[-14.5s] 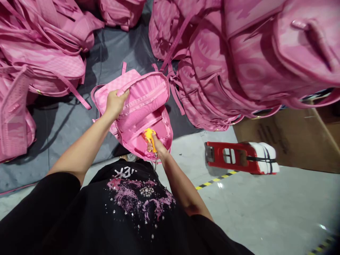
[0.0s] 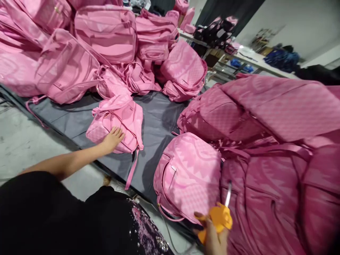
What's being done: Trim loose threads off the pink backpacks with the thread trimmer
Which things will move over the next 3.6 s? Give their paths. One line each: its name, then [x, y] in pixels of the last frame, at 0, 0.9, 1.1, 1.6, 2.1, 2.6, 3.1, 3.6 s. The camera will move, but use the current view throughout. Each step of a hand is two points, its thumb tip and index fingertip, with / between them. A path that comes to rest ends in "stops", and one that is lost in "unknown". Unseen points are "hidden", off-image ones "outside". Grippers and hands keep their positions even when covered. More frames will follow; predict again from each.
yellow trimmer tool with hose: [219, 219] [141, 180] [151, 179] [169, 166] [150, 157] [139, 132] [119, 132] [149, 154]
pink backpack: [116, 123] [132, 129] [133, 126] [139, 121] [123, 132] [119, 130] [124, 131] [125, 133]
left hand: [119, 145]/[128, 135] [145, 109]/[147, 104] [131, 161]/[139, 146] [132, 122]/[134, 123] [88, 121]/[85, 117] [105, 118]/[108, 124] [106, 121]/[109, 126] [114, 154]/[123, 144]
right hand: [205, 213]/[211, 209] [138, 178]/[138, 182] [147, 176]/[145, 183] [167, 164]/[166, 166] [149, 153]/[146, 159] [136, 131]/[138, 138] [120, 128]/[123, 136] [148, 151]/[153, 158]

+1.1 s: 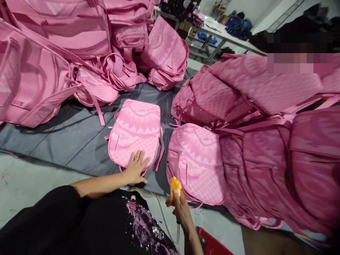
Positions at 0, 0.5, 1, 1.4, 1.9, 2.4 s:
yellow trimmer tool with hose: [175, 188] [187, 170] [169, 167] [148, 143] [129, 151] [169, 167]
pink backpack: [135, 135] [145, 131] [129, 147] [125, 146] [129, 144] [130, 145]
left hand: [147, 175]/[150, 155] [141, 137]/[142, 137] [84, 146]/[78, 141] [103, 137]/[108, 141] [104, 138]/[109, 142] [128, 174]/[133, 159]
right hand: [172, 188]/[168, 192] [188, 171]/[182, 168] [168, 164]/[164, 169] [146, 144]/[149, 149] [130, 148]/[134, 154] [168, 165]/[174, 170]

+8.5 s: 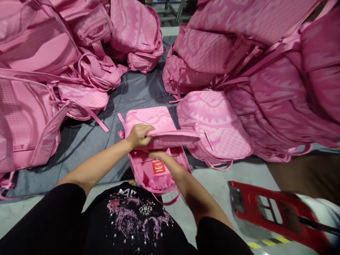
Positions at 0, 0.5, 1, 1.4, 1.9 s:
yellow trimmer tool with hose: hidden [168, 160] [190, 166] [174, 162] [173, 168]
pink backpack: [157, 147] [144, 143] [145, 138] [149, 138] [156, 138]
left hand: [152, 138]/[157, 136] [148, 140]/[150, 140] [146, 133]/[147, 133] [156, 131]/[155, 132] [156, 131]/[155, 132]

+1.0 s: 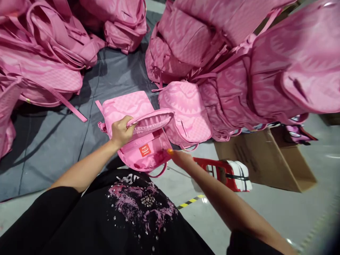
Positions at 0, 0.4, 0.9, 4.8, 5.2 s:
yellow trimmer tool with hose: [170, 152] [156, 150] [156, 155] [169, 123] [164, 119]
pink backpack: [135, 130] [138, 131] [144, 130] [205, 109] [205, 109]
pink backpack: [7, 117] [7, 117] [7, 117] [96, 154] [116, 131]
left hand: [134, 124]/[134, 125] [144, 122]/[143, 124] [144, 122]/[142, 123] [55, 149]/[51, 146] [104, 142]/[93, 126]
right hand: [166, 156]/[167, 157] [160, 147]/[155, 156] [159, 150]/[152, 156] [169, 125]/[163, 124] [160, 125]/[160, 128]

